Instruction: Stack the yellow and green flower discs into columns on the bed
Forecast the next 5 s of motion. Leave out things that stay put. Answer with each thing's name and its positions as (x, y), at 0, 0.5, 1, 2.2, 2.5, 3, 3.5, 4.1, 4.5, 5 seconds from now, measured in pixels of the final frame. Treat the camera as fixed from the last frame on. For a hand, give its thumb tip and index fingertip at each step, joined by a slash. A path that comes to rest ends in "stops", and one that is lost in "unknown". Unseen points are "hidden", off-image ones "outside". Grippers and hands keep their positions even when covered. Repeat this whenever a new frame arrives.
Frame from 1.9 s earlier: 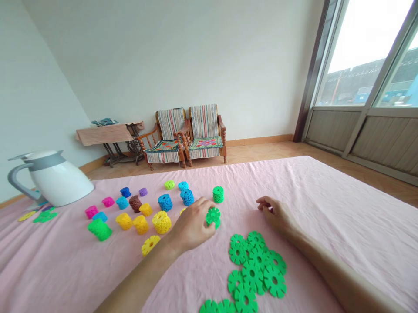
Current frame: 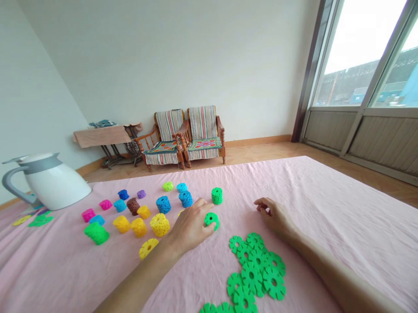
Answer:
green flower disc: (236, 244) (237, 243) (220, 222) (211, 217) (211, 217) (211, 217) hidden hidden hidden hidden
green flower disc: (234, 284) (234, 284) (234, 284) (226, 263) (223, 251) stops
green flower disc: (254, 242) (254, 242) (254, 242) (254, 242) (254, 242) (244, 221) (208, 216) stops
left hand: (212, 223)/(217, 215) (231, 253)/(236, 247) (214, 231)/(220, 226) (228, 283)/(231, 265) (218, 265)/(225, 256) (203, 253)/(211, 252) (199, 256)/(211, 253) (195, 244)/(208, 239) (199, 242)/(209, 239) (193, 249)/(203, 247)
right hand: (262, 209)/(254, 206) (261, 209)/(254, 206) (261, 209)/(254, 206) (262, 211)/(254, 208) (275, 244)/(254, 232) (253, 230)/(245, 220) (213, 225)/(210, 214) (230, 219)/(219, 218) (228, 221)/(222, 225) (231, 239)/(225, 234)

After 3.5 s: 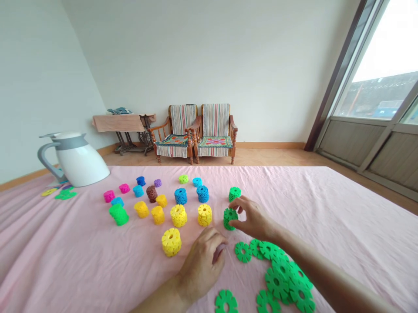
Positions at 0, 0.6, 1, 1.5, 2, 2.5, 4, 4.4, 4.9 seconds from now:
green flower disc: (243, 252) (243, 252) (243, 252) (243, 252) (245, 253) (236, 212) (231, 214) stops
left hand: (220, 252)/(232, 250) (215, 239)/(229, 236) (218, 238)/(228, 236) (212, 244)/(224, 243) (209, 249)/(220, 250) (211, 249)/(220, 252) (221, 233)/(228, 234) outside/(237, 291) outside/(232, 304)
right hand: (232, 222)/(230, 212) (250, 219)/(238, 217) (248, 221)/(240, 225) (252, 240)/(245, 234) (257, 265)/(244, 253) (238, 207)/(239, 209) (246, 217)/(238, 220) (270, 218)/(262, 217) (279, 213)/(271, 212)

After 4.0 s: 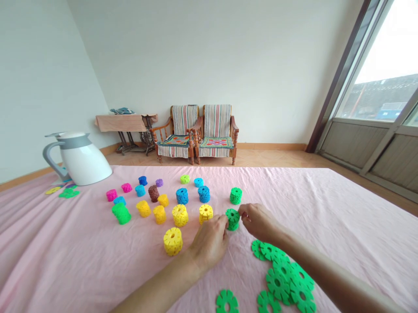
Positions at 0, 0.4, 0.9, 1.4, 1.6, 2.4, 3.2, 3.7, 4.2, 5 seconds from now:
green flower disc: (227, 303) (227, 303) (229, 302) (231, 247) (232, 212) stops
green flower disc: hidden (268, 248) (268, 248) (268, 248) (268, 248) (270, 247) (275, 222) (279, 228) (277, 229) (277, 231)
left hand: (222, 233)/(230, 234) outside/(238, 291) outside/(233, 303) (226, 261)/(237, 248) (231, 217)/(238, 209) (231, 255)/(238, 263) (230, 260)/(239, 266) stops
right hand: (247, 217)/(239, 220) (271, 219)/(263, 218) (280, 214)/(272, 213) (279, 215)/(272, 213) (279, 216)/(272, 214) (277, 249)/(269, 242) (275, 221)/(266, 220) (289, 235)/(272, 224) (283, 239)/(272, 226) (278, 237)/(271, 230)

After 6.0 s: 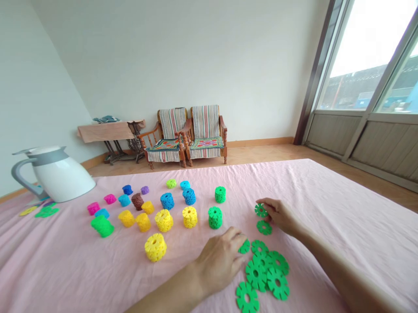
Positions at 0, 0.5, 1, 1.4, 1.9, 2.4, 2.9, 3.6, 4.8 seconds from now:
green flower disc: (261, 210) (256, 212) (247, 218) stops
green flower disc: (244, 246) (235, 256) (226, 262) (222, 247) (215, 212) (214, 212) (214, 212) hidden hidden
green flower disc: (257, 274) (257, 274) (257, 274) (257, 274) (257, 274) (257, 274) (255, 271) (216, 209) (214, 212)
left hand: (244, 259)/(251, 249) (236, 270)/(238, 253) (223, 275)/(227, 257) (218, 255)/(225, 243) (214, 217)/(219, 209) (253, 294)/(254, 265) (255, 291)/(253, 264) (217, 217)/(219, 206) (217, 223)/(215, 207)
right hand: (263, 205)/(255, 205) (260, 208)/(256, 205) (252, 214)/(247, 212) (256, 210)/(251, 210) stops

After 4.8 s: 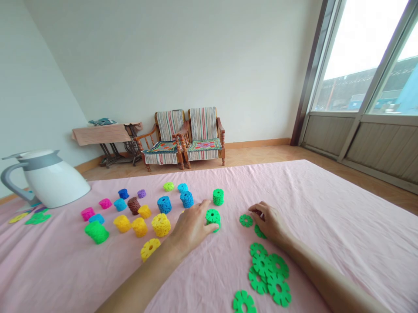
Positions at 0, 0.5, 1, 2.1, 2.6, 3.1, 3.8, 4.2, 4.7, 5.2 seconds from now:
green flower disc: (244, 303) (244, 303) (244, 303) (248, 308) (212, 211) (213, 214) (213, 212) hidden hidden hidden
green flower disc: (263, 265) (263, 265) (263, 265) (263, 265) (263, 265) (263, 265) (262, 263) (229, 215) (214, 214) (214, 213)
left hand: (215, 227)/(213, 210) (216, 224)/(215, 207) (236, 304)/(239, 269) (237, 295)/(245, 301) (212, 220)/(216, 210) (215, 221)/(221, 210) (266, 287)/(266, 261) (229, 226)/(231, 212) (213, 221)/(215, 211) (248, 265)/(263, 254)

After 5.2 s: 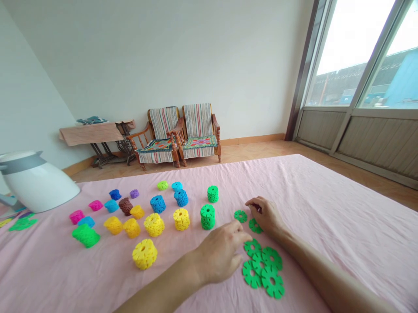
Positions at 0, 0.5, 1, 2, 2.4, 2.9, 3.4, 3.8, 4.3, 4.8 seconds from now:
green flower disc: (255, 226) (255, 226) (255, 226) (255, 226) (255, 226) (246, 212) (244, 207) stops
green flower disc: (252, 248) (254, 248) (211, 207) (207, 211) stops
bunch of green flower discs: (265, 271) (265, 271) (265, 271) (265, 271) (265, 271) (242, 233) (246, 222) stops
green flower disc: hidden hidden hidden hidden hidden hidden (250, 217) (251, 216) (228, 192) (213, 190)
left hand: (242, 261)/(257, 249) (253, 262)/(256, 249) (207, 216)/(215, 204) (203, 271)/(219, 272) (206, 267)/(219, 271) (204, 269)/(218, 271) (205, 272)/(218, 272) (204, 272)/(218, 273) (204, 272)/(219, 270) (204, 277)/(219, 271)
right hand: (252, 207)/(245, 207) (252, 207)/(245, 208) (251, 207)/(245, 208) (251, 204)/(246, 205) (285, 307)/(249, 258) (246, 240)/(230, 229) (252, 206)/(251, 210) (250, 222)/(246, 215) (227, 196)/(225, 184) (214, 193)/(212, 181)

